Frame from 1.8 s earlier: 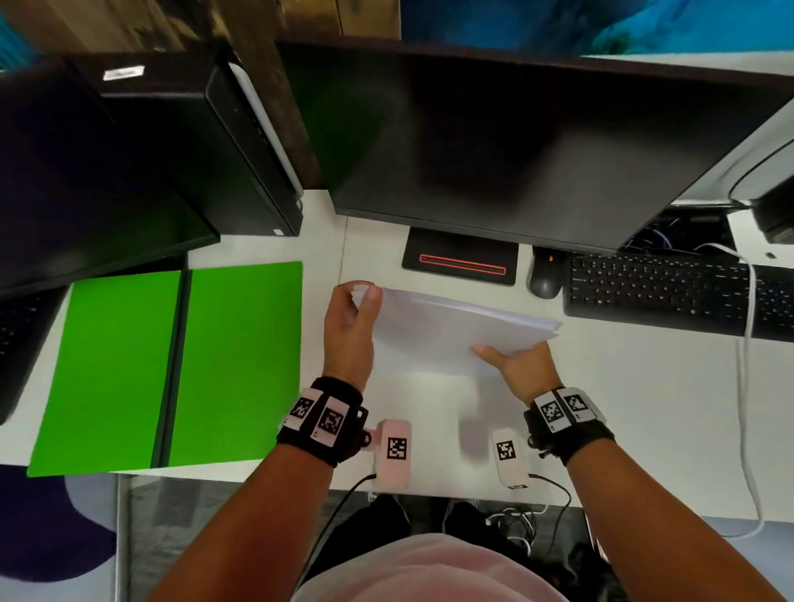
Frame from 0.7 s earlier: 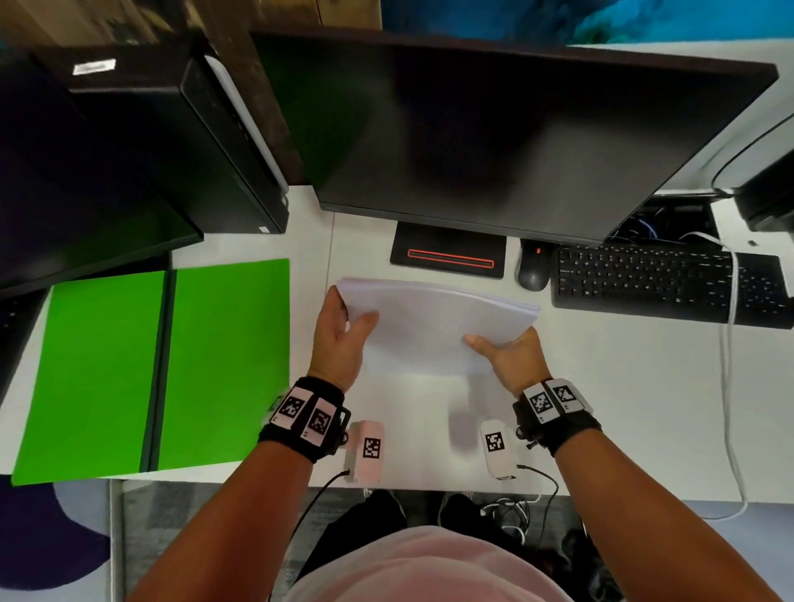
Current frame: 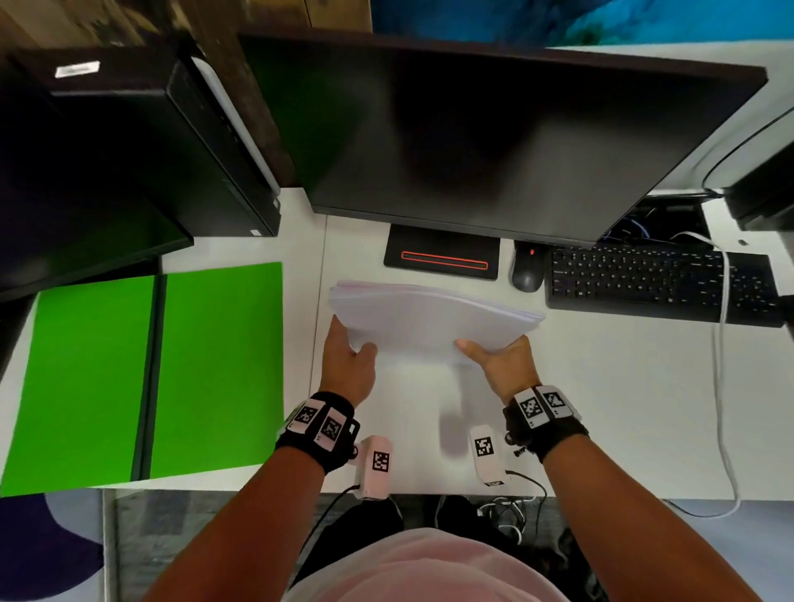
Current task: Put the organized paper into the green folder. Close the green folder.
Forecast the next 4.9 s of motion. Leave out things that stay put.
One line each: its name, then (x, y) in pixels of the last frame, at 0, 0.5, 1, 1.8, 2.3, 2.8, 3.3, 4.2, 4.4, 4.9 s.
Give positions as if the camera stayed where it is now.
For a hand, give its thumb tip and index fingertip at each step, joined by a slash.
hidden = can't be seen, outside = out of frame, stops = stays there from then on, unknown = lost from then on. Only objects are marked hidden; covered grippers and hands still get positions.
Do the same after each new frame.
stack of white paper: (428, 323) (417, 330) (430, 333) (433, 353) (432, 361) (442, 313) (451, 302) (440, 344) (438, 345) (441, 322)
left hand: (368, 350)/(362, 310) (371, 311)/(290, 257) (367, 327)/(369, 306) (372, 366)/(363, 358) (370, 318)/(323, 271) (394, 328)/(398, 312) (389, 316)/(389, 302) (380, 283)/(375, 303) (371, 290)/(370, 295) (505, 354)/(493, 297)
right hand: (460, 343)/(470, 331) (462, 334)/(467, 335) (504, 349)/(535, 291) (481, 363)/(492, 352) (483, 360)/(489, 352) (495, 356)/(502, 314) (476, 329)/(489, 292) (469, 357)/(481, 338) (470, 356)/(478, 343) (474, 353)/(478, 344)

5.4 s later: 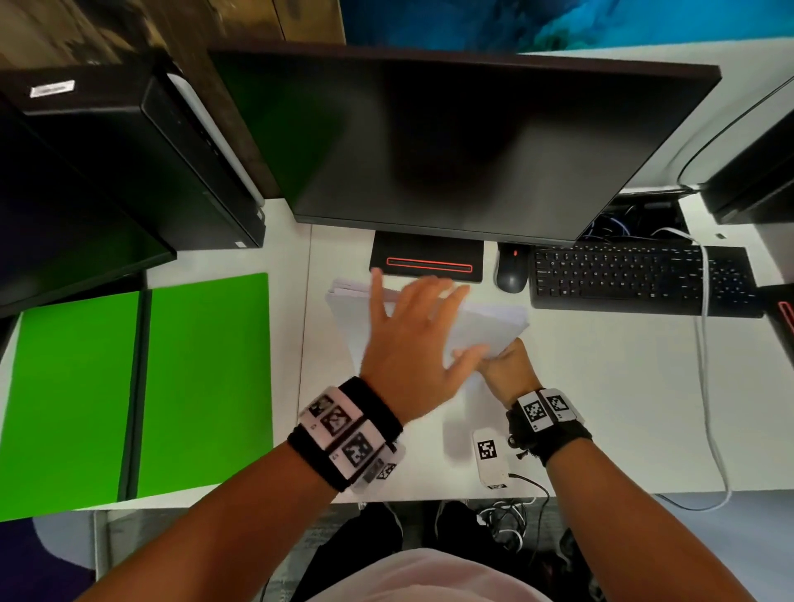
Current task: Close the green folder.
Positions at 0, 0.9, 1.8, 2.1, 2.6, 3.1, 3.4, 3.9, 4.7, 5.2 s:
stack of white paper: (428, 328) (419, 342) (421, 381) (420, 388) (417, 398) (410, 396) (405, 398) (406, 398) hidden hidden
green folder with black spine: (136, 393) (136, 393) (110, 401) (148, 406) (316, 421) (333, 402) (334, 401) (337, 401) (399, 398) (398, 391)
left hand: (481, 339)/(461, 290) (342, 292)/(347, 294) (270, 406)/(227, 383) (295, 437)/(268, 407) (282, 430)/(230, 399) (303, 418)/(243, 394) (302, 418)/(242, 394) (231, 392)/(188, 411) (393, 440)/(387, 416) (370, 486)/(369, 407)
right hand: (451, 350)/(456, 335) (446, 357)/(457, 345) (444, 384)/(452, 386) (433, 394)/(447, 391) (440, 404)/(451, 395) (432, 395)/(448, 389) (429, 394)/(449, 393) (439, 416)/(477, 404) (496, 382)/(480, 395) (429, 474)/(443, 401)

